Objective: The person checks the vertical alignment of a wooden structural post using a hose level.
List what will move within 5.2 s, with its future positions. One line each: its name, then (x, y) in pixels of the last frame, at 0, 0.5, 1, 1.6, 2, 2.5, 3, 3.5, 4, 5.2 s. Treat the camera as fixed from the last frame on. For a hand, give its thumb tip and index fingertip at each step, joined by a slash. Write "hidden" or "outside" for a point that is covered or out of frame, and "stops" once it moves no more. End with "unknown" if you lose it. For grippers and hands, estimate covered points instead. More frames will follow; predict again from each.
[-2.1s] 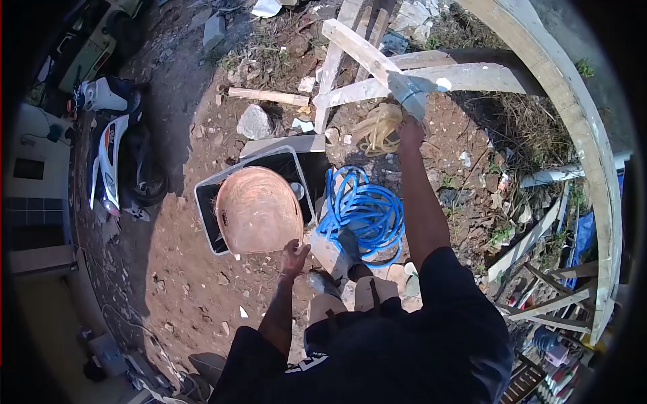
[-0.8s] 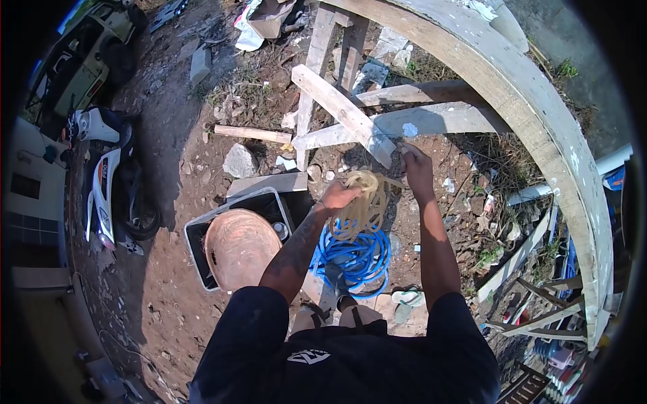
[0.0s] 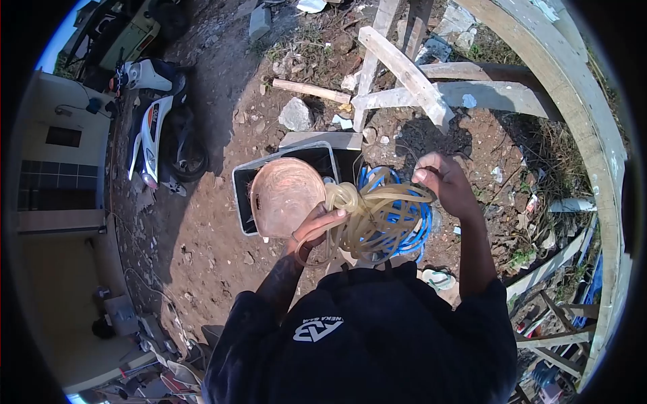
translucent yellowish level hose: (370, 216) (344, 257) (330, 264) (327, 269) (333, 266) (343, 259) (340, 268) (343, 262) (345, 261) (360, 253)
thin dark tie wire: (408, 164) (372, 221) (367, 224) (362, 228) (359, 230) (356, 248) (404, 268) (368, 230) hidden (388, 260)
left hand: (343, 209)/(350, 200) (330, 255)/(337, 243) (325, 263)/(334, 255) (317, 261)/(327, 251) (320, 265)/(328, 258) (321, 260)/(328, 252) (350, 301)/(347, 292) (329, 270)/(334, 263) (333, 261)/(336, 251) (336, 255)/(338, 244)
right hand: (420, 173)/(417, 171) (365, 225)/(354, 215) (338, 237)/(338, 232) (340, 238)/(340, 236) (350, 238)/(352, 237) (364, 240)/(360, 231) (420, 244)/(422, 247) (396, 211)/(369, 214) (355, 252)/(359, 244) (397, 261)/(394, 264)

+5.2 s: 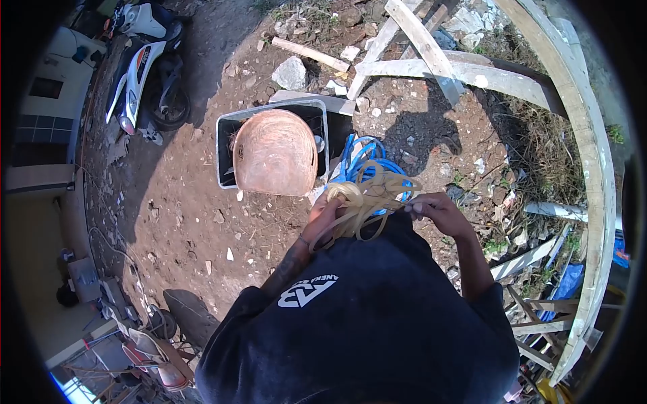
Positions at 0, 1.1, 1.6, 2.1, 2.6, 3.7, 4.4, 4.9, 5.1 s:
translucent yellowish level hose: (368, 198) (351, 194) (365, 200) (318, 225) (266, 313) outside outside outside outside
thin dark tie wire: (402, 204) (485, 182) (600, 85) hidden hidden hidden hidden hidden hidden
left hand: (343, 197)/(344, 188) (330, 197)/(341, 199) (334, 204)/(340, 205) (297, 232)/(307, 227) (258, 322)/(263, 314) outside outside outside outside
right hand: (414, 204)/(407, 210) (478, 198)/(472, 196) unknown

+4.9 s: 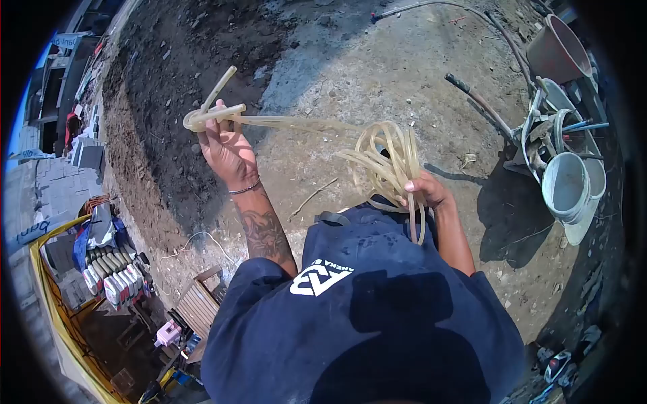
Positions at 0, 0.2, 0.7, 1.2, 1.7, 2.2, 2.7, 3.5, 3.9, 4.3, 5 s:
translucent yellowish level hose: (382, 162) (367, 42) outside outside hidden hidden hidden hidden hidden hidden hidden
left hand: (206, 123)/(205, 110) (190, 37)/(194, 38) outside unknown
right hand: (409, 188)/(393, 177) (397, 88)/(385, 89) outside outside outside unknown

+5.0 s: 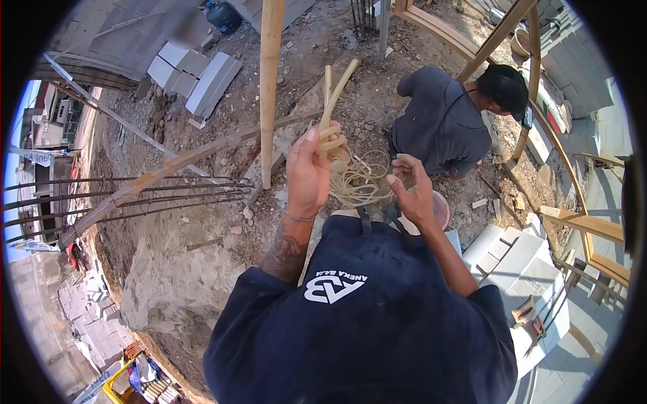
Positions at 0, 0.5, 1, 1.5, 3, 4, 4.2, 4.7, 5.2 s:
translucent yellowish level hose: (352, 176) (410, 185) (433, 212) (452, 247) (428, 217) (343, 133) (344, 124) (321, 114) (334, 135)
left hand: (307, 131)/(331, 129) (423, 201)/(412, 180) (426, 188)/(419, 196) (452, 264)/(459, 228) (395, 218)/(388, 217) (344, 39)/(341, 36) (334, 122)/(335, 115) (351, 136)/(360, 143) (345, 178)/(353, 179)
right hand: (391, 177)/(401, 158) (414, 203)/(431, 183) (434, 227)/(436, 206) (461, 261)/(447, 249) (606, 315)/(599, 295) (490, 298)/(463, 271) (545, 255)/(508, 238) (554, 187)/(506, 171) (496, 342)/(489, 315)

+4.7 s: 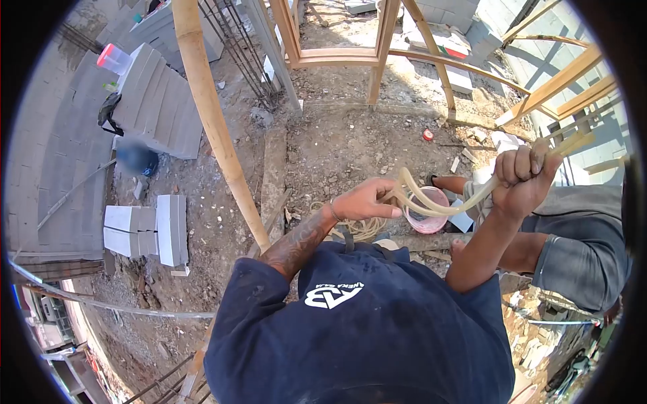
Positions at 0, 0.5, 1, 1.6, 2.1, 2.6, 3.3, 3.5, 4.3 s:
translucent yellowish level hose: (379, 210) (380, 216) (370, 213) (356, 209) (351, 209) (370, 216) (374, 200) (365, 197) (392, 214)
left hand: (402, 208)/(403, 208) (399, 240)/(402, 235) (362, 235)/(360, 231) (327, 225)/(324, 219) (317, 222)/(312, 217) (310, 208)/(315, 206) (350, 142)/(352, 141) (355, 154)/(357, 155) (299, 201)/(305, 203)
right hand: (563, 160)/(535, 168) (571, 242)/(557, 234) (572, 256)/(557, 251) (578, 236)/(560, 232) (585, 261)/(569, 255) (585, 289)/(572, 278) unknown

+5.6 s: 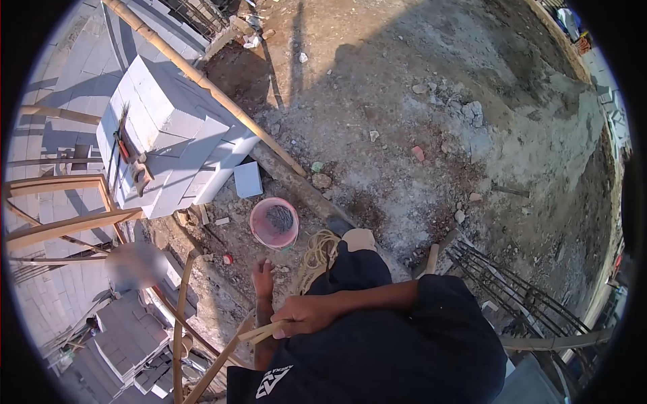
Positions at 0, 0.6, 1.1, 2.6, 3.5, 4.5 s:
translucent yellowish level hose: (319, 261) (221, 370) outside outside outside outside
left hand: (266, 263)/(266, 260) outside unknown
right hand: (280, 337)/(288, 333) (232, 350)/(255, 310) unknown

